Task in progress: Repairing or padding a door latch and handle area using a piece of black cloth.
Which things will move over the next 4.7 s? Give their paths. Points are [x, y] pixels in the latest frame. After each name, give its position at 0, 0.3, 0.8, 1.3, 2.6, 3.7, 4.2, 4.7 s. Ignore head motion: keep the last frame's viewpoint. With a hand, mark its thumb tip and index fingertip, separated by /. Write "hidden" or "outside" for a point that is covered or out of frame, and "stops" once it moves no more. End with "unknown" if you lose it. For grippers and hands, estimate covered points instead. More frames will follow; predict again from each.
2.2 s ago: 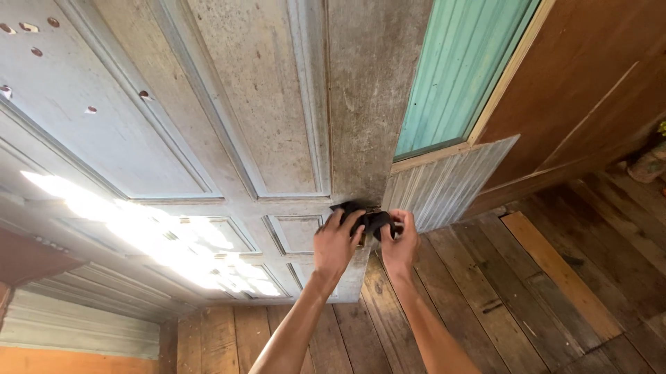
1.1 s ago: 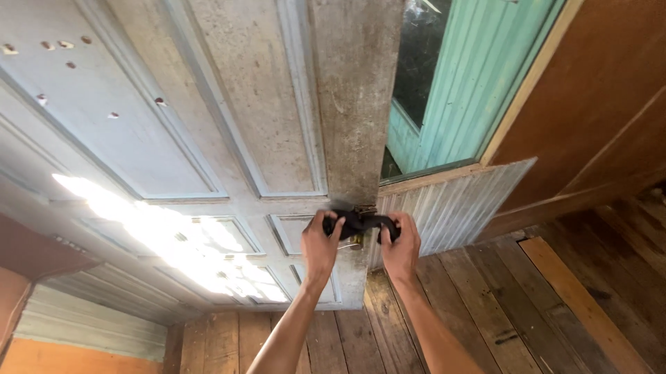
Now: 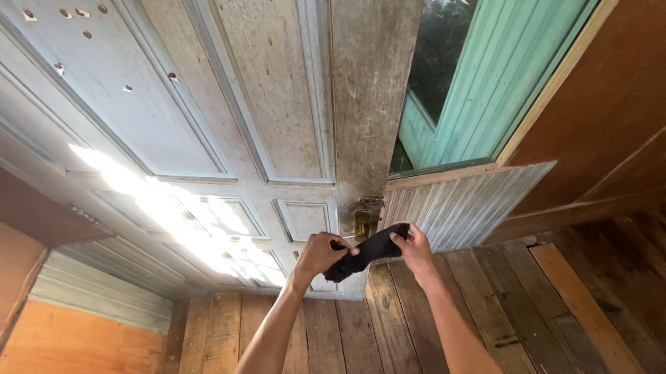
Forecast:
black cloth: [366, 252] [367, 258] [350, 251] [345, 257] [391, 253] [359, 225] [353, 218] [353, 214]
gray paneled wooden door: [234, 143] [234, 143] [217, 120] [213, 115] [246, 129] [234, 130] [240, 127] [240, 126]
left hand: [345, 251]/[346, 247] [351, 224]/[353, 221] [359, 212]/[363, 221] [354, 219]/[356, 226] [372, 231]/[365, 221] [355, 207]/[347, 205] [353, 202]/[347, 203] [348, 203]/[342, 203]
right hand: [391, 234]/[392, 229] [396, 214]/[399, 212] [373, 208]/[382, 199] [370, 216]/[376, 208] [384, 229]/[386, 232] [369, 200]/[378, 200] [361, 196]/[369, 199] [364, 191]/[371, 197]

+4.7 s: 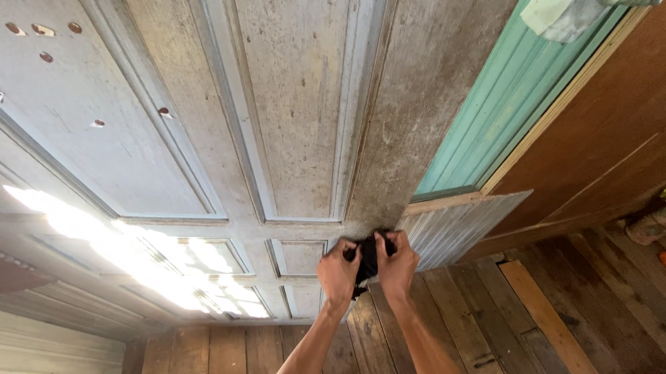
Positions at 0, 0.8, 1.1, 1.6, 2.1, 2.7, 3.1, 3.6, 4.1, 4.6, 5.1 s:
black cloth: [367, 260] [363, 268] [361, 269] [361, 280] [367, 264] [363, 264] [367, 262] [369, 256] [368, 254] [360, 253] [360, 252]
gray paneled wooden door: [229, 177] [219, 179] [221, 178] [228, 169] [224, 172] [219, 177] [217, 180] [223, 180] [218, 174] [210, 182] [192, 189]
left hand: [358, 246]/[351, 247] [357, 258]/[352, 252] [356, 253]/[350, 250] [351, 265]/[345, 261] [362, 250]/[355, 245] [354, 245]/[346, 241] [355, 253]/[344, 247] [357, 248]/[348, 250] [342, 242]/[351, 240] [346, 248]/[341, 238] [347, 245]/[335, 243]
right hand: [379, 235]/[386, 239] [375, 243]/[383, 245] [371, 251]/[374, 238] [375, 266]/[378, 256] [381, 240]/[387, 238] [371, 247]/[383, 253] [381, 236]/[390, 240] [387, 232]/[397, 233] [397, 245]/[382, 233] [385, 245]/[383, 234] [390, 241]/[390, 233]

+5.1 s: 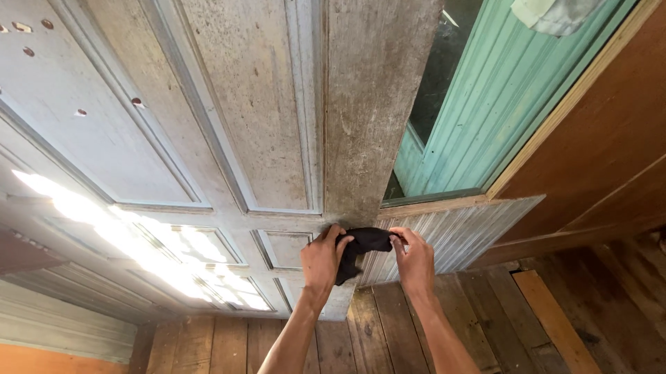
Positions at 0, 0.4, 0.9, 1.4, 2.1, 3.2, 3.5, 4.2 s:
black cloth: [362, 244] [369, 246] [367, 262] [366, 248] [373, 267] [371, 262] [370, 263] [352, 261]
left hand: [350, 236]/[339, 234] [355, 235]/[344, 234] [352, 249]/[343, 240] [350, 238]/[349, 233] [359, 255]/[353, 242] [362, 236]/[354, 232] [362, 237]/[357, 231] [336, 244]/[332, 247]
right hand: [392, 237]/[393, 229] [399, 238]/[398, 237] [392, 251]/[400, 249] [389, 235]/[392, 232] [399, 256]/[399, 251] [385, 245]/[388, 234] [384, 250]/[386, 247] [372, 234]/[376, 235]

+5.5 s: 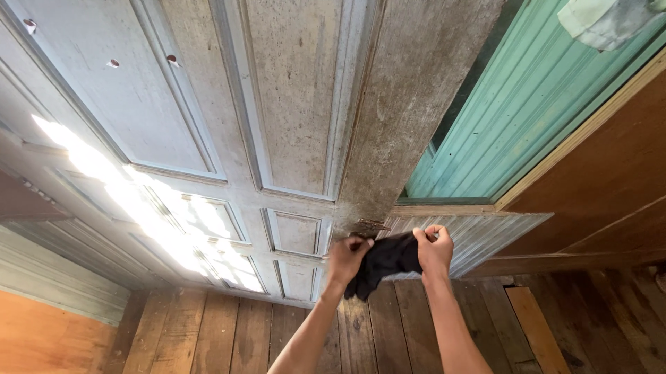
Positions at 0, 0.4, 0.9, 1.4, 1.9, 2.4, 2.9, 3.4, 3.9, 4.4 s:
left hand: [371, 242]/[365, 242] [357, 228]/[355, 234] [364, 235]/[358, 238] [369, 243]/[368, 238] [364, 237]/[362, 242] [358, 252]/[353, 249] [357, 235]/[351, 235] [363, 241]/[362, 236] [372, 236]/[369, 236] [373, 240]/[370, 235]
right hand: [416, 229]/[425, 233] [405, 220]/[409, 221] [412, 227]/[420, 230] [397, 244]/[400, 241] [414, 231]/[419, 230] [402, 233]/[412, 236] [408, 227]/[407, 223] [404, 232]/[405, 224] [391, 229]/[391, 227] [396, 227]/[397, 227]

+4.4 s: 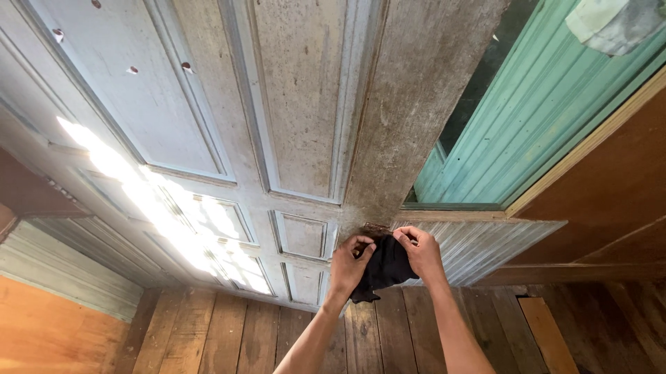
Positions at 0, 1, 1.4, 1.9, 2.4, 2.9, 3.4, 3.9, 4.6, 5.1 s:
black cloth: [384, 266] [371, 249] [369, 255] [374, 252] [372, 251] [373, 240] [364, 233] [350, 254] [372, 239] [352, 247]
gray paneled wooden door: [239, 146] [225, 150] [225, 153] [227, 145] [213, 148] [215, 146] [227, 144] [217, 144] [234, 146] [240, 151]
left hand: [373, 246]/[370, 242] [362, 230]/[355, 226] [365, 231]/[354, 230] [370, 231]/[361, 230] [370, 227]/[363, 226] [366, 212]/[361, 213] [355, 209]/[350, 208] [344, 234]/[337, 224] [360, 224]/[354, 221] [312, 212]/[311, 213]
right hand: [395, 233]/[397, 233] [388, 241]/[385, 242] [387, 244]/[382, 247] [390, 242]/[383, 247] [388, 235]/[383, 242] [387, 232]/[383, 236] [382, 230]/[383, 236] [373, 240]/[375, 243] [409, 230]/[420, 233] [399, 234]/[409, 238]

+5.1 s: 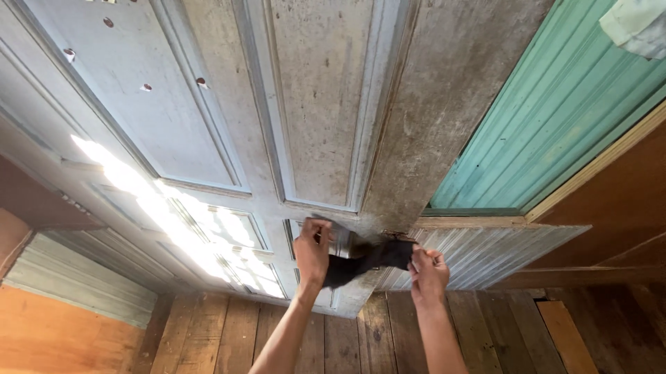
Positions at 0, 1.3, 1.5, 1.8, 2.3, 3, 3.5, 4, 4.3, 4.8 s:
black cloth: [367, 261] [385, 301] [382, 307] [380, 304] [361, 284] [350, 271] [365, 270] [367, 267] [354, 264] [375, 267]
gray paneled wooden door: [256, 156] [249, 139] [249, 139] [249, 139] [249, 139] [241, 154] [233, 151] [225, 154] [235, 152] [245, 148]
left hand: [327, 225]/[325, 225] [374, 282]/[376, 276] [376, 284]/[378, 282] [364, 286]/[363, 282] [334, 274]/[335, 267] [326, 245]/[320, 241] [343, 242]/[337, 240] [340, 242]/[332, 240] [330, 235]/[322, 238] [350, 241]/[341, 239]
right hand: [418, 247]/[429, 252] [435, 262]/[431, 264] [412, 279]/[411, 277] [405, 291]/[403, 286] [386, 267]/[388, 268] [382, 255]/[389, 263] [402, 255]/[402, 258] [405, 246]/[405, 246] [395, 246]/[395, 245] [418, 250]/[418, 249]

